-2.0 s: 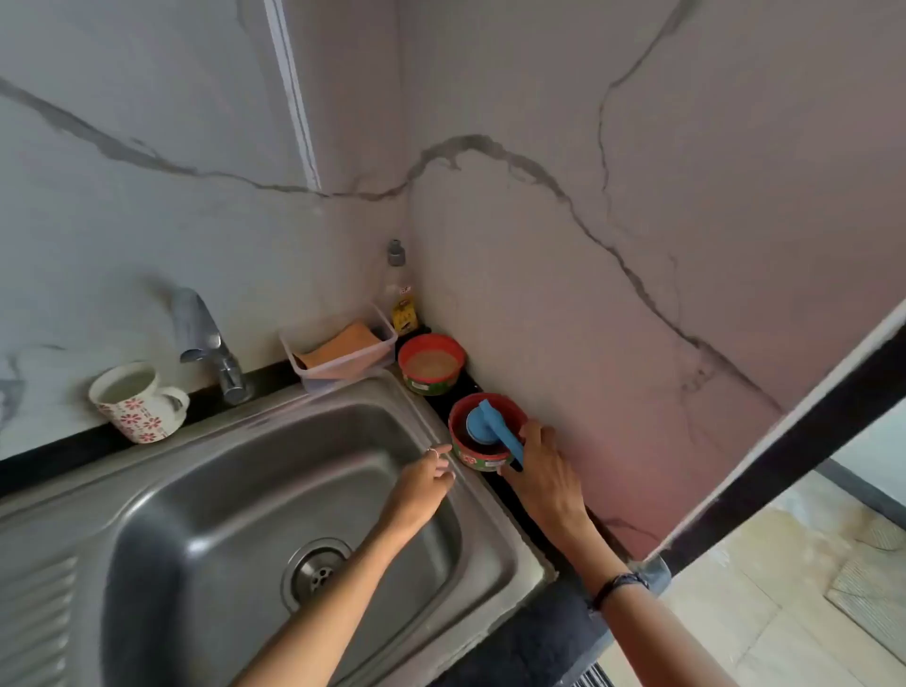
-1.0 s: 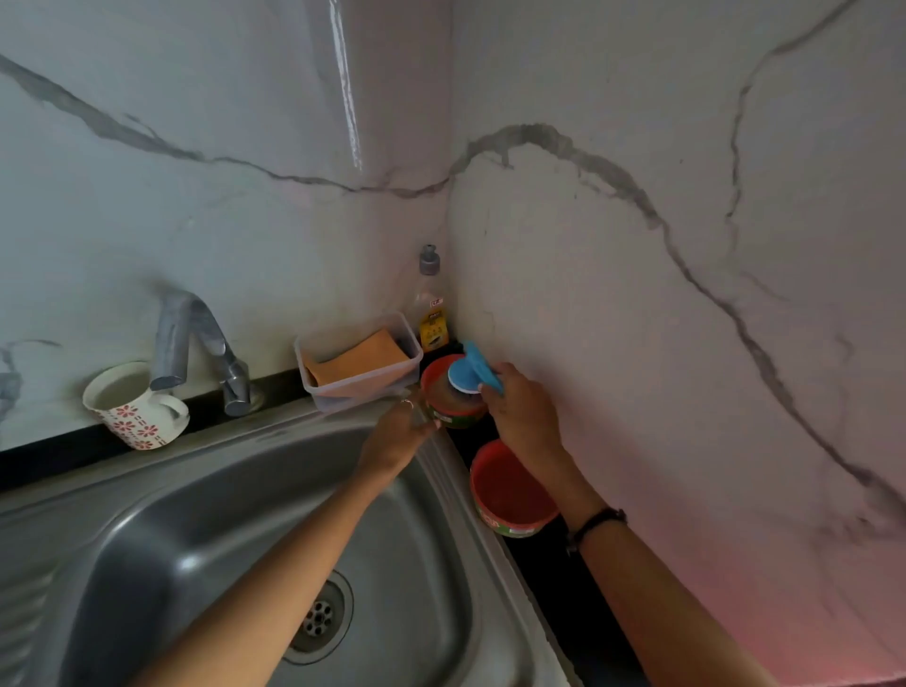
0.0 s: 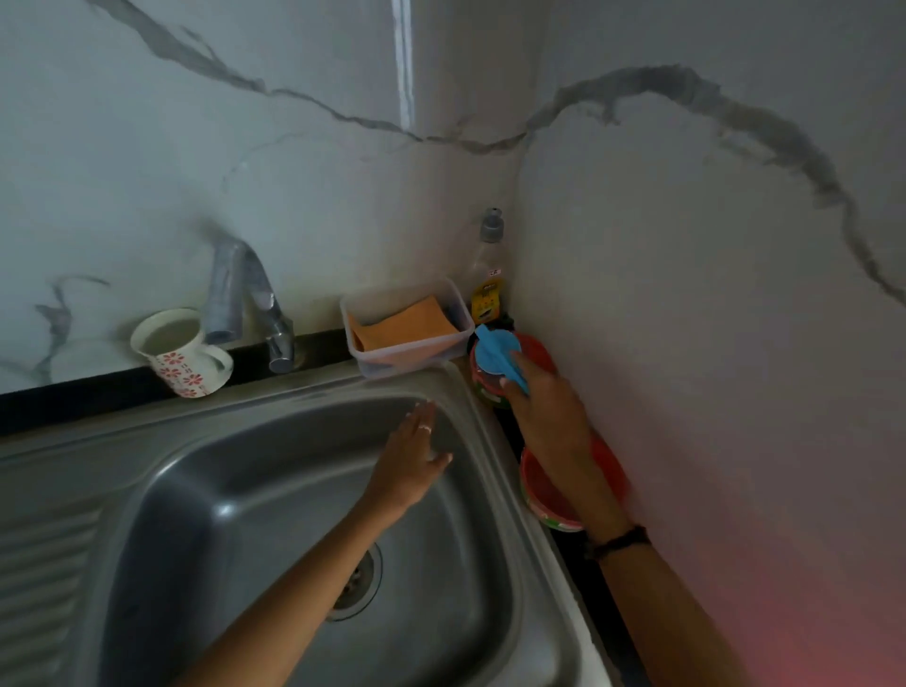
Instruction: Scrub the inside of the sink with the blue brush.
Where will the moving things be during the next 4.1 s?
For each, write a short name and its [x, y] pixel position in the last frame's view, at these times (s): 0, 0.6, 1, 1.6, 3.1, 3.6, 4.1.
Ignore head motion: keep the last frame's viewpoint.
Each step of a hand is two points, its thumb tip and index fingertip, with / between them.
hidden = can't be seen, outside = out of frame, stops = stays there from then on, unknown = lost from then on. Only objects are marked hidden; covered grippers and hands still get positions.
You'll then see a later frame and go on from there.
blue scrub brush: [500, 356] [385, 470] [325, 516] [367, 493] [272, 541] [237, 566] [215, 582]
left hand: [453, 448]/[427, 395] [160, 675]/[170, 582] [136, 680]/[134, 587] [130, 669]/[133, 573] [106, 678]/[129, 568] [115, 663]/[130, 560] [116, 665]/[131, 560]
right hand: [506, 375]/[512, 345] [378, 485]/[385, 481] [314, 529]/[335, 528] [356, 517]/[368, 515] [271, 556]/[288, 554] [234, 583]/[257, 590] [211, 608]/[239, 609]

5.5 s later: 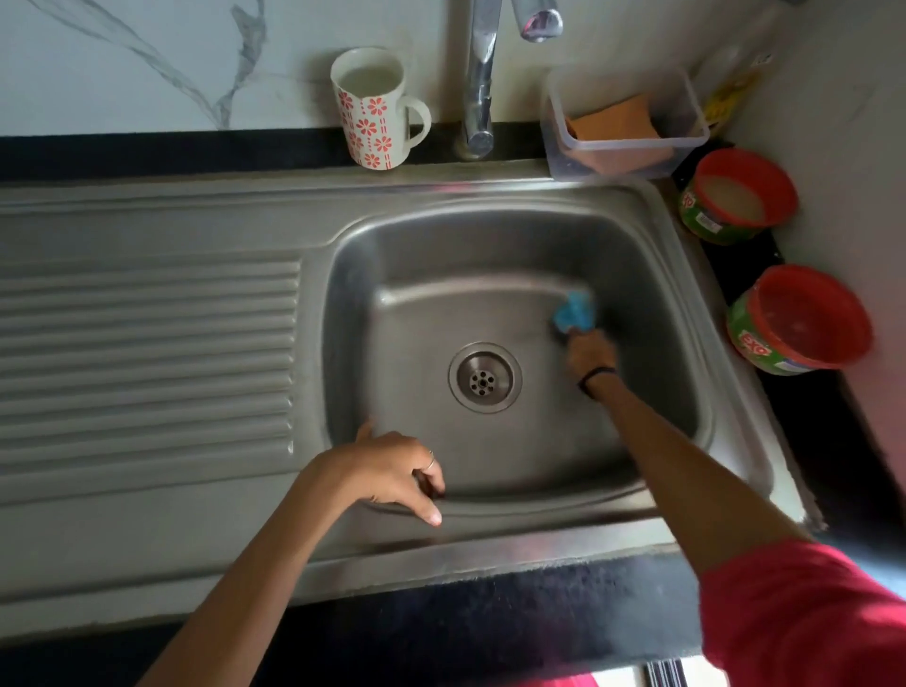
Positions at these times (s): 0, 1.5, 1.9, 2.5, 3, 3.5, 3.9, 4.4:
blue scrub brush: [576, 316] [416, 325] [438, 412] [443, 393] [391, 396] [381, 389] [516, 420] [487, 444]
left hand: [447, 517]/[447, 488] [379, 513]/[331, 391] [379, 514]/[334, 388] [378, 517]/[338, 387] [376, 519]/[338, 390] [376, 518]/[345, 391] [383, 515]/[380, 451] [385, 517]/[394, 483]
right hand: [573, 331]/[580, 338] [420, 338]/[437, 337] [447, 416]/[466, 415] [450, 401]/[466, 404] [400, 397]/[416, 403] [390, 392]/[406, 391] [521, 430]/[540, 426] [495, 443]/[508, 436]

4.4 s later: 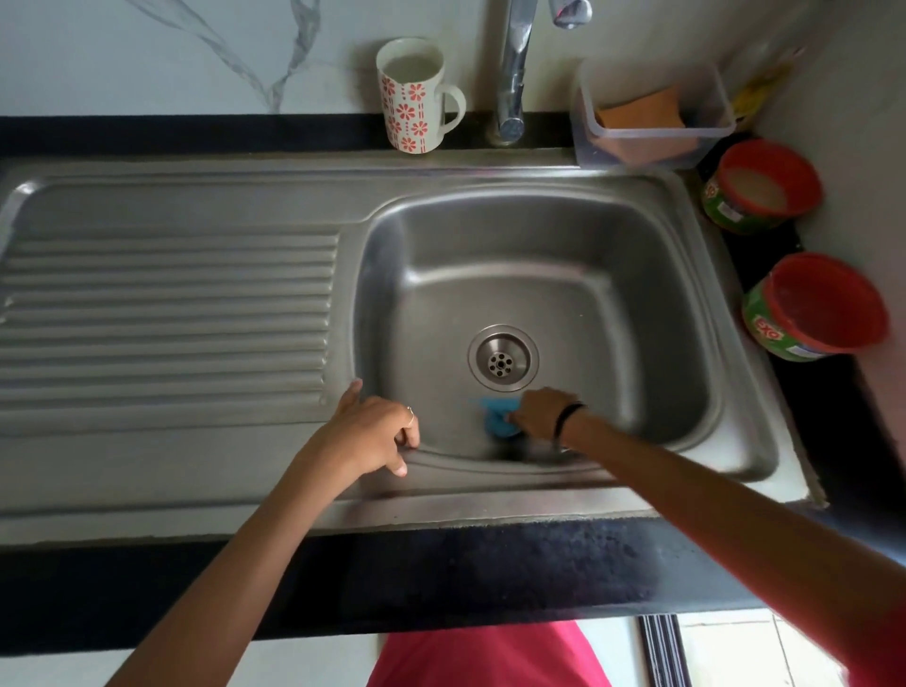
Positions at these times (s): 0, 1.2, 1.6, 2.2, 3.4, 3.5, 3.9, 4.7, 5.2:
blue scrub brush: [504, 415] [540, 414] [492, 421] [513, 409] [578, 398] [572, 360] [590, 387] [595, 281] [594, 280]
left hand: [407, 466]/[416, 438] [471, 471]/[479, 455] [514, 474]/[516, 458] [532, 465]/[523, 451] [627, 458]/[596, 450] [632, 454]/[601, 450] [641, 456]/[608, 454] stops
right hand: [512, 414]/[525, 410] [541, 413]/[558, 411] [502, 432]/[516, 435] [512, 408]/[534, 417] [587, 400]/[597, 397] [579, 355]/[591, 356] [599, 390]/[607, 389] [601, 282]/[606, 275] [596, 287]/[609, 292]

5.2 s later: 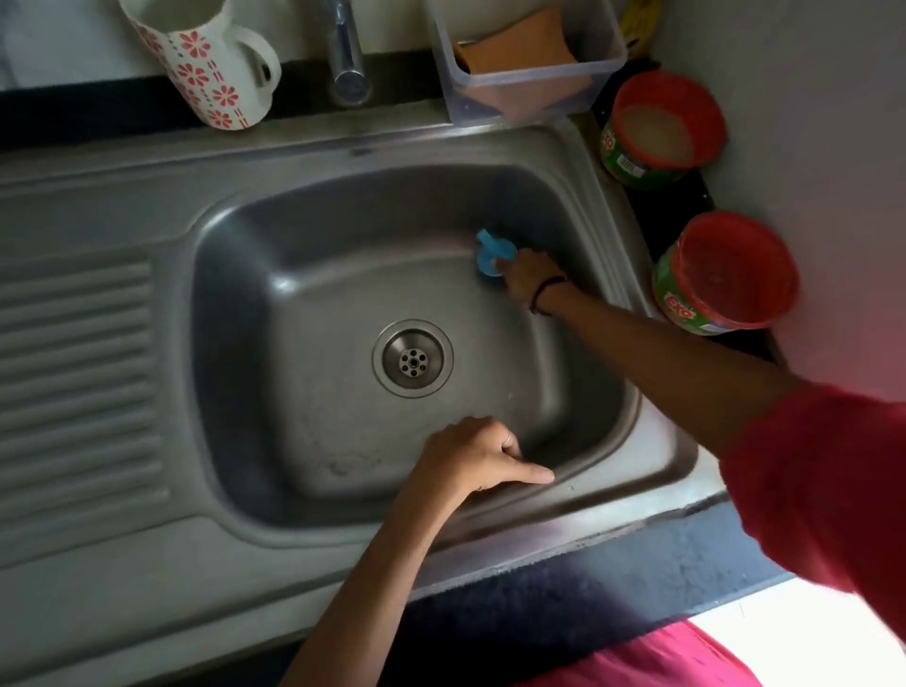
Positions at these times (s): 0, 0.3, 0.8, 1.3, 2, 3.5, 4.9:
blue scrub brush: [497, 255] [478, 389] [416, 361] [417, 363] [400, 373] [492, 321] [499, 322]
left hand: [558, 472]/[517, 472] [511, 498]/[491, 476] [445, 521]/[443, 495] [448, 519]/[442, 495] [449, 520]/[445, 494] [493, 504]/[489, 485] [511, 500]/[506, 477]
right hand: [499, 265]/[515, 264] [483, 400]/[484, 387] [418, 368]/[439, 372] [428, 365]/[453, 356] [436, 371]/[434, 376] [492, 337]/[475, 317] [499, 328]/[485, 312]

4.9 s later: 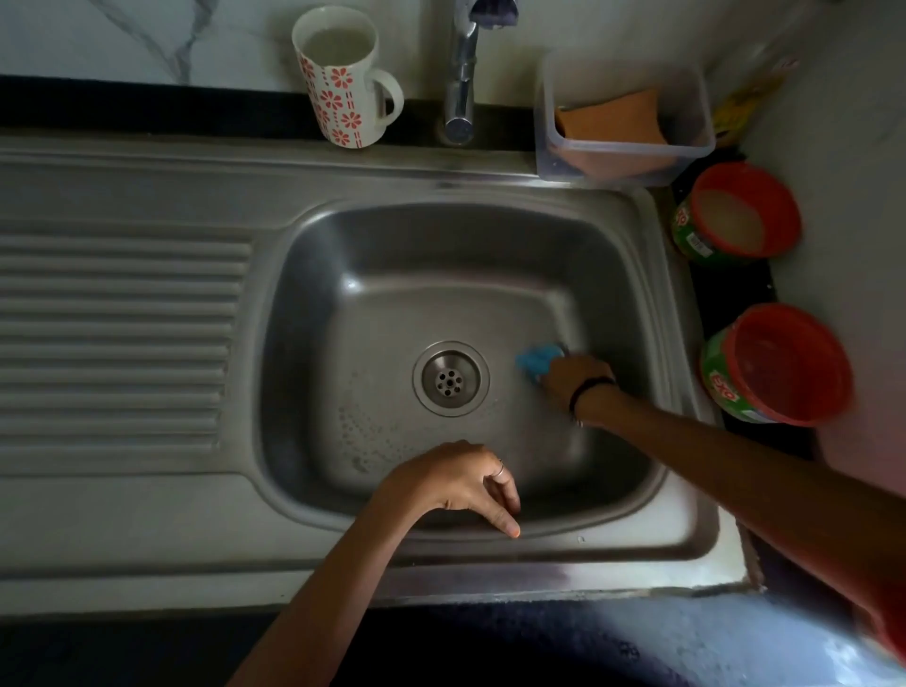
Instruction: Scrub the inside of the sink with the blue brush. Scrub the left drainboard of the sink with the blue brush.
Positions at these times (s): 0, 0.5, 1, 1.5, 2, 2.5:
blue scrub brush: [541, 363] [552, 410] [759, 190] [732, 206] [756, 206] [745, 189]
left hand: [521, 534]/[520, 511] [519, 533]/[519, 510] [595, 324]/[599, 312] [708, 250]/[714, 193] [701, 261]/[715, 197] [699, 271]/[701, 194]
right hand: [540, 368]/[529, 350] [550, 426]/[538, 405] [759, 194]/[756, 217] [741, 210]/[736, 223] [764, 199]/[766, 216] [741, 193]/[746, 206]

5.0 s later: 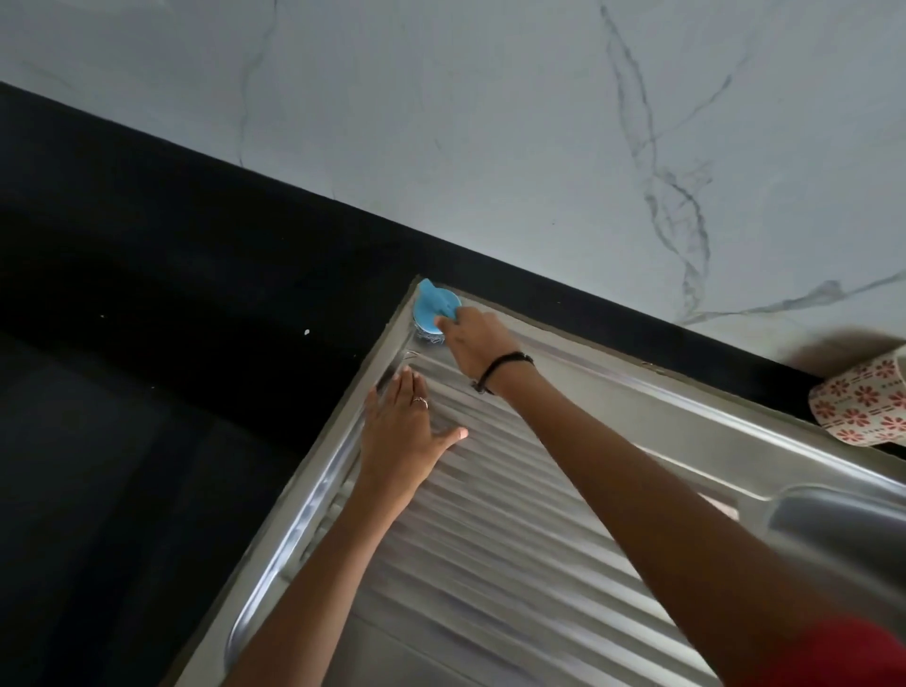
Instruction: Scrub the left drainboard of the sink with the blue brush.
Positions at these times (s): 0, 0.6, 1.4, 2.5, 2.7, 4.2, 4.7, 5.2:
blue scrub brush: [437, 309] [452, 310] [468, 319] [659, 394] [823, 461] [904, 504] [817, 460] [817, 459]
left hand: [467, 420]/[415, 361] [466, 423]/[417, 361] [500, 474]/[463, 406] [569, 520]/[540, 441] [607, 531]/[576, 454] [762, 624]/[687, 566] [784, 596]/[707, 542] [838, 625]/[739, 569]
right hand: [442, 314]/[451, 332] [456, 322]/[463, 335] [479, 330]/[478, 326] [671, 417]/[661, 413] [823, 470]/[818, 483] outside [837, 476]/[809, 484] [826, 475]/[797, 489]

